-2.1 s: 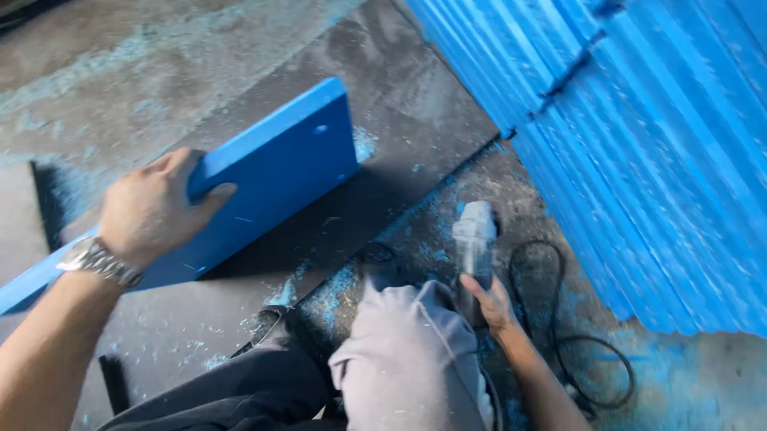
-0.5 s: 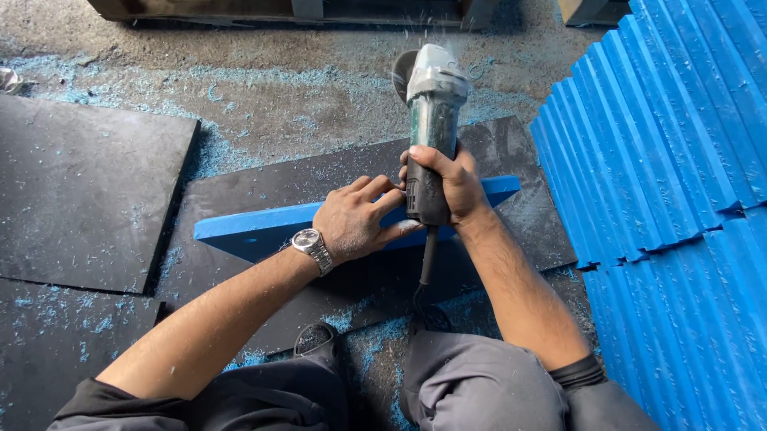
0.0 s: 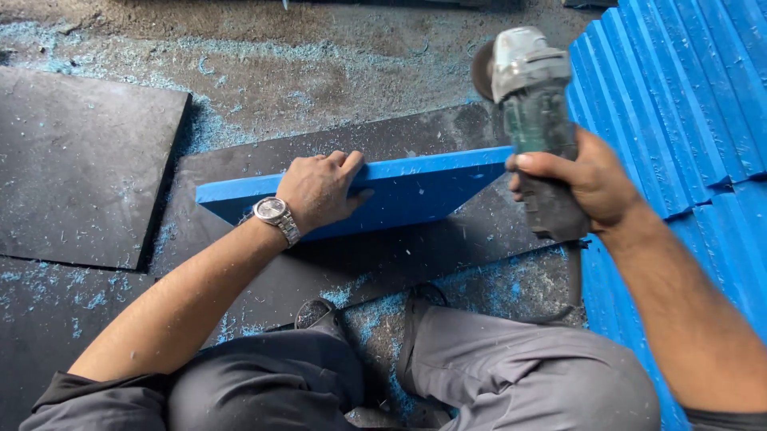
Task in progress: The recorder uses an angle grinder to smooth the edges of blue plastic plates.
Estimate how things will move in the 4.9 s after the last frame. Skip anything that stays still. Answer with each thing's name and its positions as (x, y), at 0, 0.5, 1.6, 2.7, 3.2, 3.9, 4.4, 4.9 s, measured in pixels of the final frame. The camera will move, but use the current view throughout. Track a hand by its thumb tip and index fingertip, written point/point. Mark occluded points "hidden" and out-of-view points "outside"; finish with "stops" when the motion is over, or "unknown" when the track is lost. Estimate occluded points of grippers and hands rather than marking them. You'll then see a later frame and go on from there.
blue plastic plate: (366, 198) (367, 178) (354, 180) (350, 183) (369, 199) (361, 199) (357, 192) (357, 184)
angle grinder: (536, 129) (583, 169) (565, 192) (541, 198) (580, 218) (643, 250) (581, 262) (556, 287)
left hand: (368, 197)/(352, 164) (363, 175)/(324, 158) (340, 192)/(310, 163) (345, 194)/(317, 164) (335, 192)/(314, 160) (344, 198)/(312, 173) (347, 194)/(319, 167) (349, 195)/(323, 167)
right hand: (525, 161)/(522, 144) (572, 188)/(563, 178) (558, 215)/(549, 197) (536, 222)/(530, 203) unknown

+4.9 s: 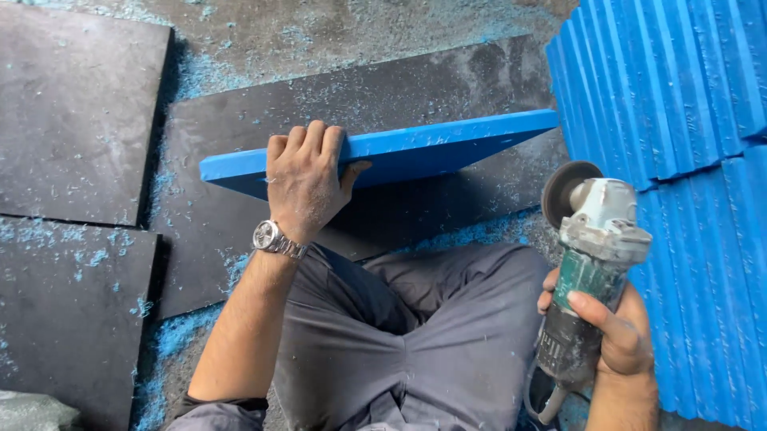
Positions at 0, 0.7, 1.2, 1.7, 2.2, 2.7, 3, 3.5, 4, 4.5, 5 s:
blue plastic plate: (378, 156) (405, 178) (398, 169) (396, 177) (394, 180) (394, 186) (391, 184) (395, 185) (388, 189) (382, 194) (383, 195)
angle grinder: (590, 275) (606, 226) (604, 233) (598, 235) (542, 236) (518, 240) (582, 237) (526, 239) (460, 257) stops
left hand: (367, 167)/(340, 135) (341, 195)/(277, 166) (312, 199)/(250, 180) (312, 205)/(254, 184) (313, 208)/(254, 186) (312, 214)/(252, 192) (315, 216)/(252, 194) (314, 216)/(252, 193) (310, 217)/(249, 194) (309, 220)/(256, 198) (304, 225)/(254, 204)
right hand: (583, 295)/(567, 261) (594, 238)/(588, 204) (592, 250)/(582, 218) (588, 247)/(581, 214) (539, 260)/(531, 234) (514, 262)/(511, 232) (560, 254)/(551, 230) (506, 266)/(504, 232) (449, 281)/(458, 238) (446, 280)/(452, 240) (442, 280)/(444, 247)

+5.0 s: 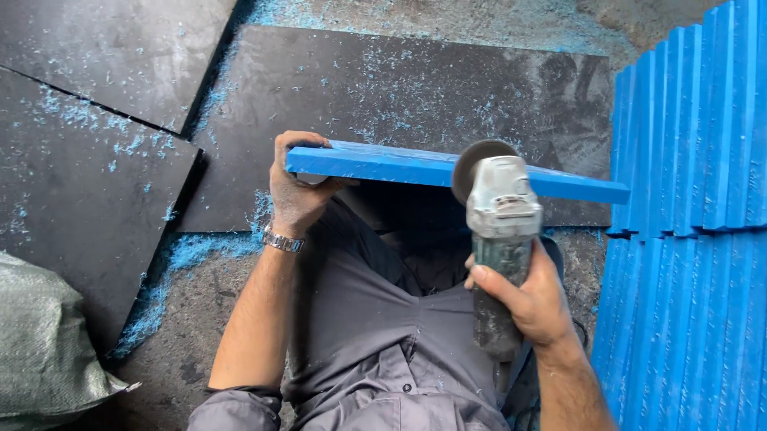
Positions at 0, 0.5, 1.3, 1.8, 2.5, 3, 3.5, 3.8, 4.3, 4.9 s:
blue plastic plate: (443, 170) (450, 170) (467, 174) (465, 177) (451, 178) (453, 177) (464, 181) (450, 176) (466, 186) (444, 187)
angle grinder: (501, 249) (510, 254) (442, 251) (445, 248) (352, 239) (350, 247) (347, 268) (487, 283) (456, 283) (690, 345)
left hand: (356, 177)/(318, 139) (350, 171)/(316, 137) (348, 173)/(314, 137) (345, 171)/(312, 139) (340, 171)/(309, 141) (339, 171)/(309, 140) (341, 171)/(316, 143) (346, 175)/(321, 144) (350, 183)/(322, 149) (349, 184)/(315, 150)
right hand: (480, 268)/(488, 238) (483, 272)/(491, 240) (422, 270)/(437, 233) (420, 267)/(434, 230) (333, 268)/(352, 219) (333, 278)/(352, 233) (333, 293)/(342, 256) (475, 298)/(464, 271) (453, 300)/(446, 264) (700, 347)/(660, 325)

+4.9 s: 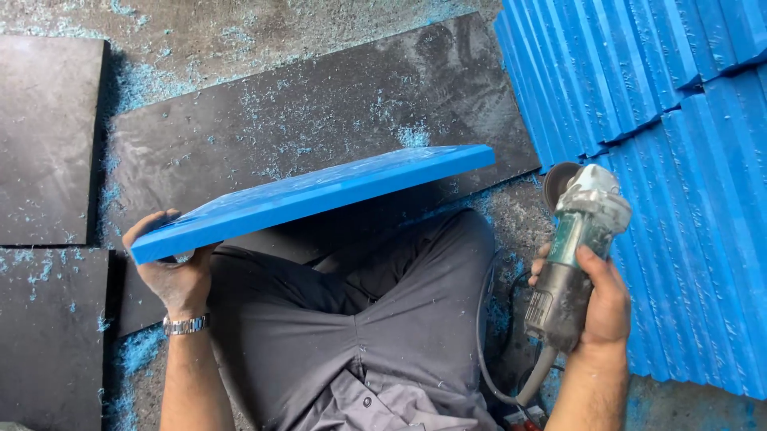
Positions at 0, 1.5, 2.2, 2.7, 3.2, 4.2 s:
blue plastic plate: (321, 195) (319, 138) (302, 130) (336, 163) (338, 175) (326, 181)
angle grinder: (578, 249) (552, 262) (560, 267) (579, 245) (568, 211) (508, 233)
left hand: (224, 232)/(166, 216) (218, 154)/(186, 134) (466, 103)/(453, 74) (272, 189)/(184, 169) (257, 216)/(208, 200) (258, 220)/(210, 201)
right hand: (582, 248)/(552, 241) (560, 261)/(536, 251) (570, 277)/(545, 256) (572, 261)/(556, 222) (561, 219)/(549, 185) (501, 247)/(493, 218)

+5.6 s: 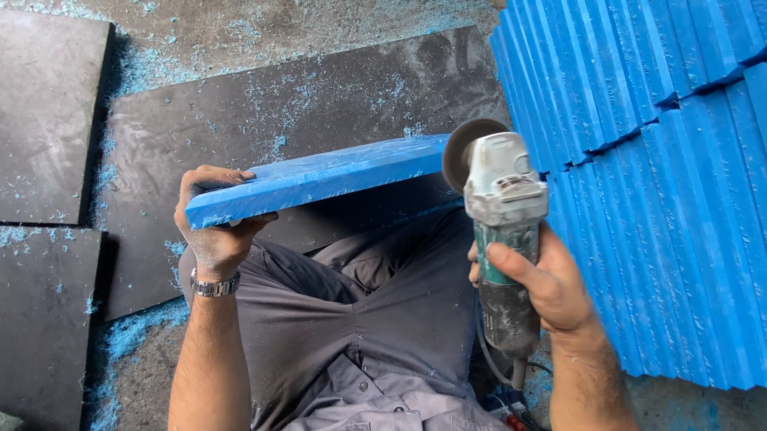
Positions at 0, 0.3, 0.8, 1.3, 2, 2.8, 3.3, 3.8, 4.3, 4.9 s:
blue plastic plate: (348, 171) (353, 170) (351, 170) (346, 173) (350, 177) (364, 176) (358, 182) (349, 184) stops
angle grinder: (505, 237) (545, 231) (545, 235) (510, 239) (446, 249) (375, 275) (353, 280) (311, 288) (319, 291) (378, 310)
left hand: (283, 212)/(236, 182) (285, 215)/(237, 183) (284, 214)/(237, 183) (283, 208)/(235, 180) (283, 215)/(238, 188) (274, 212)/(234, 191) (269, 213)/(232, 194) (269, 212)/(233, 192) (271, 215)/(238, 196) (275, 218)/(239, 197)
right hand: (505, 245)/(495, 216) (533, 235)/(523, 206) (538, 239)/(523, 214) (492, 250)/(484, 219) (430, 266)/(429, 233) (359, 304)/(362, 260) (340, 309)/(345, 259) (299, 328)/(304, 261) (300, 334)/(306, 268) (366, 342)/(368, 292)

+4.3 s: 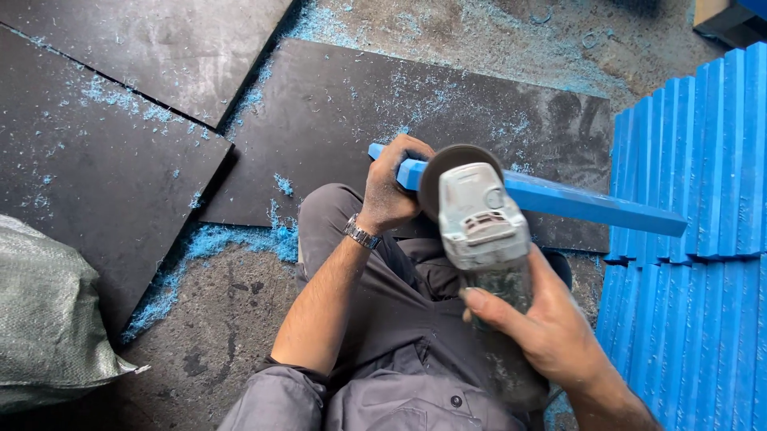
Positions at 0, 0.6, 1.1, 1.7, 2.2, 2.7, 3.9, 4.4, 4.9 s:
blue plastic plate: (533, 194) (531, 191) (532, 193) (515, 194) (517, 194) (597, 135) (533, 180) (537, 200) (539, 203)
angle grinder: (491, 273) (530, 313) (503, 299) (596, 328) (738, 362) (682, 369) (669, 347) (492, 293) (432, 256)
left hand: (441, 188)/(428, 159) (442, 192)/(428, 160) (436, 190)/(424, 165) (438, 197)/(422, 162) (437, 196)/(426, 159) (545, 120)/(544, 70) (440, 153)/(429, 117) (427, 174)/(416, 146) (421, 172)/(412, 153)
right hand: (468, 302)/(475, 247) (520, 336)/(513, 293) (507, 319)/(482, 278) (622, 344)/(580, 312) outside/(703, 337) (703, 372)/(653, 353) (679, 360)/(650, 322) (491, 309)/(476, 270) (424, 267)/(419, 237)

